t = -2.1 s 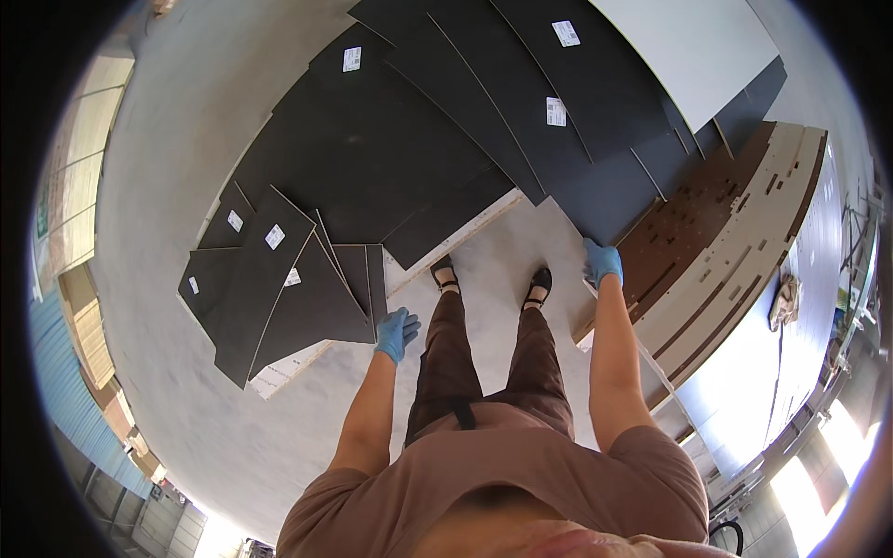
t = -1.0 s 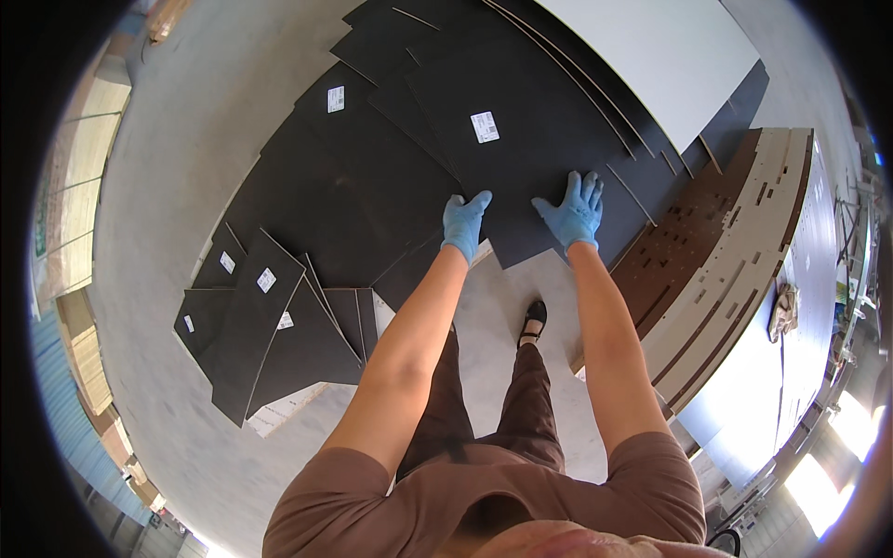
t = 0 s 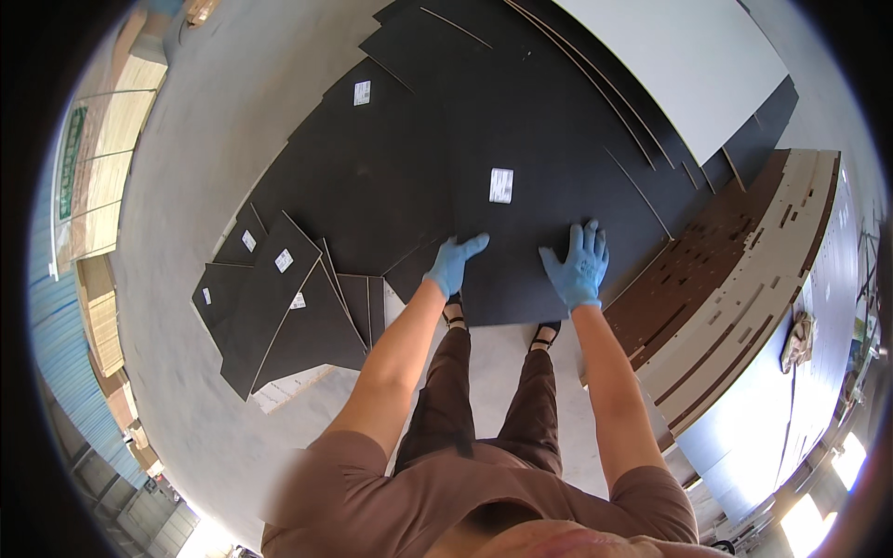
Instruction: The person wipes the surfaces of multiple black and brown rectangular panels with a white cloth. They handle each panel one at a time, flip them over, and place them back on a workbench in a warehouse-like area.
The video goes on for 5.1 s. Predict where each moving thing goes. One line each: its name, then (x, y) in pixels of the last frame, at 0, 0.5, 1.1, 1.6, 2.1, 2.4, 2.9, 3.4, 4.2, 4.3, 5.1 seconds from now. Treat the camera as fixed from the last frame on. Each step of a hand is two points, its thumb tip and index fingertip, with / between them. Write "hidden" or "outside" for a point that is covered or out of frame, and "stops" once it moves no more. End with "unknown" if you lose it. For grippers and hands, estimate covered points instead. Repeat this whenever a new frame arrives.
wide black and brown panel: (579, 174) (572, 209) (586, 225) (766, 398) hidden hidden hidden outside (781, 501) (775, 496) (724, 454)
narrow black and brown panel: (509, 195) (478, 250) (476, 254) (482, 234) hidden hidden hidden (745, 239) (723, 370) (718, 373) (695, 373)
narrow black and brown panel: (421, 180) (404, 214) (416, 233) (541, 206) hidden hidden hidden (784, 248) (768, 345) (763, 348) (742, 334)
left hand: (487, 236)/(480, 231) (450, 294)/(452, 281) (440, 298)/(436, 278) (464, 297)/(481, 284) (515, 263)/(557, 263) (459, 257)/(493, 290) (460, 330)/(517, 378) (727, 379)/(730, 321) (727, 405)/(724, 379) (724, 407)/(721, 381) (698, 403)/(680, 389)
right hand: (548, 251)/(578, 226) (576, 238)/(605, 223) (592, 248)/(593, 248) (693, 349)/(691, 354) outside outside outside outside (725, 538)/(741, 537) (722, 531)/(737, 530) (691, 492)/(701, 484)

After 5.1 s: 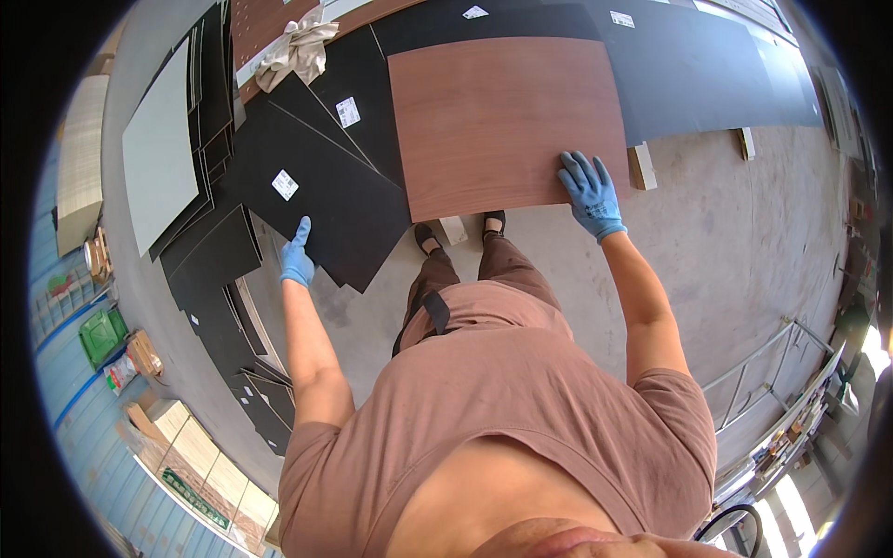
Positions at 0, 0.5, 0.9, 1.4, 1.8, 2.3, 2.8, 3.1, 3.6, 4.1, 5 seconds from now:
narrow black and brown panel: (314, 123) (308, 106) (308, 106) (308, 106) (308, 106) (308, 106) (308, 106) (308, 106) (308, 106) (308, 106) hidden
white cloth: (296, 50) (296, 50) (291, 56) (339, 19) (584, 63) (517, 139) (464, 72) (411, 143) (435, 187) (504, 181) (609, 110)
left hand: (305, 218)/(311, 224) (327, 212)/(313, 202) (444, 227)/(437, 181) (439, 231)/(435, 175) (432, 231)/(432, 177) (429, 227)/(429, 178) (429, 225)/(428, 177) (432, 223)/(429, 176) (430, 224)/(404, 162) (432, 201)/(417, 156) (429, 134)/(440, 109)
right hand: (577, 190)/(563, 170) (448, 125)/(446, 89) (287, 72)/(283, 45) outside (582, 62)/(596, 48) (533, 141)/(532, 121) (467, 86)/(466, 67) (442, 150)/(429, 132) (445, 213)/(439, 189) (533, 194)/(534, 171) (622, 129)/(625, 120)

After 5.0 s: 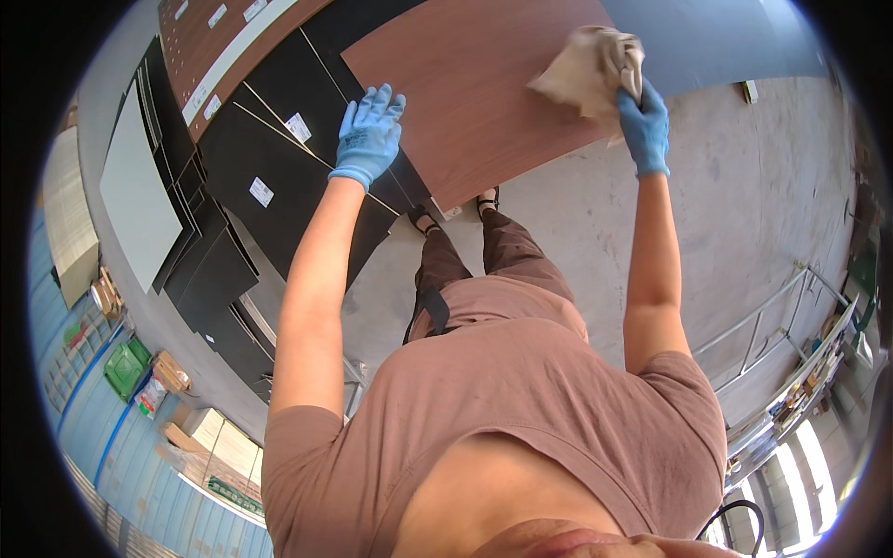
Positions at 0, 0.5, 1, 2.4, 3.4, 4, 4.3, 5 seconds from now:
wide black and brown panel: (481, 91) (501, 80) (506, 73) outside (643, 14) (652, 22) (649, 23) (648, 16)
white cloth: (593, 70) (471, 206) (550, 252) (505, 79) stops
left hand: (394, 126)/(401, 97) (391, 124)/(397, 95) (494, 173)/(482, 114) (577, 39)/(568, 47) (599, 64)/(580, 85) (605, 65)/(587, 77) (628, 105)/(617, 55) (607, 127)/(614, 71)
right hand: (610, 94)/(613, 81) (502, 231)/(489, 216) (561, 258)/(559, 244) (716, 47)/(706, 62) (714, 59)/(719, 65) (712, 67)/(718, 65) (711, 64)/(720, 57) (663, 83)/(668, 50)

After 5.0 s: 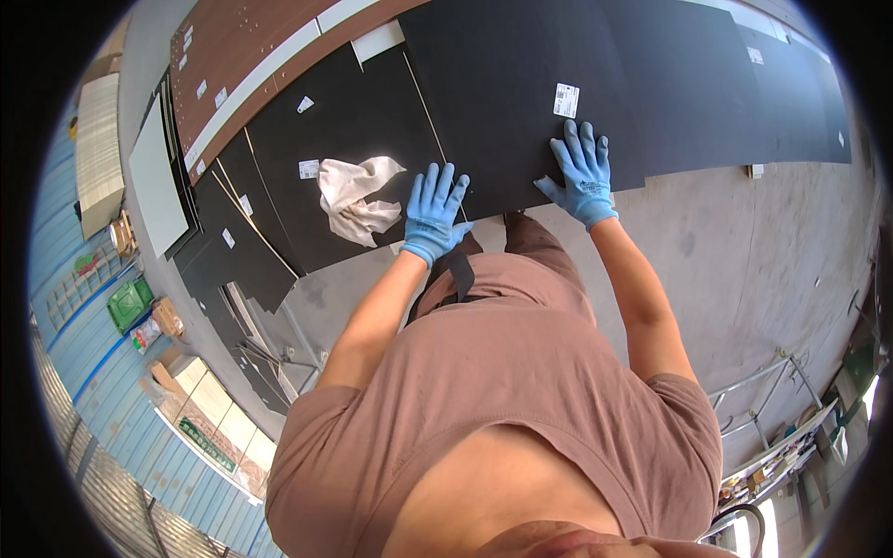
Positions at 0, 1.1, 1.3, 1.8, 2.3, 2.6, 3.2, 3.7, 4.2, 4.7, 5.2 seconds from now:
wide black and brown panel: (523, 105) (510, 87) stops
narrow black and brown panel: (243, 251) (243, 251) (243, 251) (243, 251) (253, 244) (236, 263) (193, 343) (306, 249) (378, 206) (397, 151) (602, 104)
narrow black and brown panel: hidden hidden hidden hidden (252, 275) (247, 268) (199, 312) (293, 214) (375, 157) (402, 124) (630, 91)
left hand: (467, 224)/(467, 176) (479, 219)/(466, 171) (480, 221)/(466, 172) (306, 249)/(297, 276) (280, 293)/(279, 289) (269, 308)/(263, 300) (213, 336)/(203, 312) (283, 266)/(275, 243) (343, 202)/(343, 175) (388, 171)/(384, 145) (578, 96)/(579, 80)
right hand: (541, 179)/(555, 140) (542, 174)/(554, 134) (544, 173)/(554, 133) (558, 154)/(570, 122) (337, 230)/(320, 210) (259, 254)/(274, 247) (230, 306)/(209, 306) (344, 239)/(326, 194) (416, 217)/(423, 162) (597, 188)/(633, 159) (610, 203)/(653, 148)

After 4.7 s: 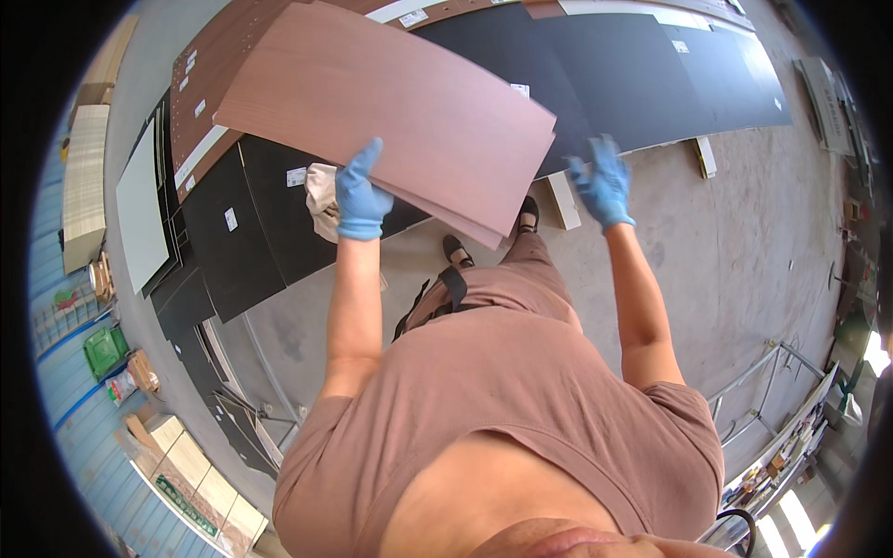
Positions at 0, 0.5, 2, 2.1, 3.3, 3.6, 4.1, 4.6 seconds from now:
narrow black and brown panel: (384, 133) (554, 86) (441, 59) (436, 60) (485, 52) (560, 2) (695, 76) (648, 107)
narrow black and brown panel: (388, 112) (559, 73) (621, 40) (613, 39) (611, 31) stops
left hand: (377, 143)/(373, 126) (529, 79)/(529, 72) (386, 50)/(388, 57) (389, 57)/(388, 66) (437, 45)/(434, 55) (531, 18)/(525, 31) (606, 51)/(588, 38) (573, 97)/(564, 75)
right hand: (556, 157)/(583, 130) (568, 153)/(594, 103) (627, 66)/(628, 61) (612, 62)/(611, 62) (596, 54)/(604, 62) (565, 92)/(577, 51) (690, 123)/(684, 122) (638, 142)/(634, 164)

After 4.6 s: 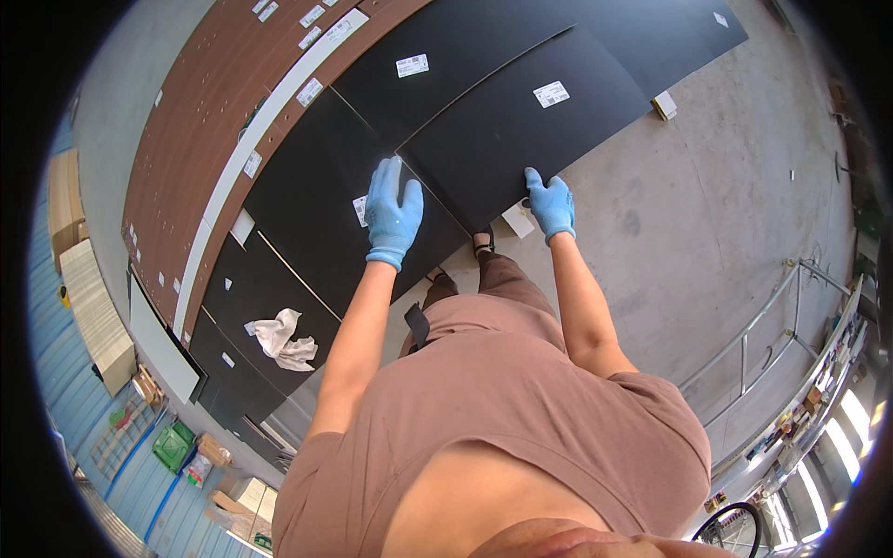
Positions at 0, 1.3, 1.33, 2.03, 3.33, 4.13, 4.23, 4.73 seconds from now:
narrow black and brown panel: (523, 128) (515, 133) (513, 132) (487, 154) hidden hidden hidden hidden
left hand: (416, 184)/(399, 159) (458, 203)/(446, 161) (458, 203)/(444, 161) (380, 304)/(343, 288) (341, 453)/(347, 449) (323, 463)/(331, 452) (322, 461)/(327, 452) (321, 456)/(325, 446)
right hand: (529, 171)/(537, 193) (536, 168)/(560, 169) (537, 166)/(557, 168) (462, 199)/(469, 164) (291, 447)/(289, 441) (296, 462)/(291, 463) (298, 464)/(293, 466) (302, 467)/(293, 468)

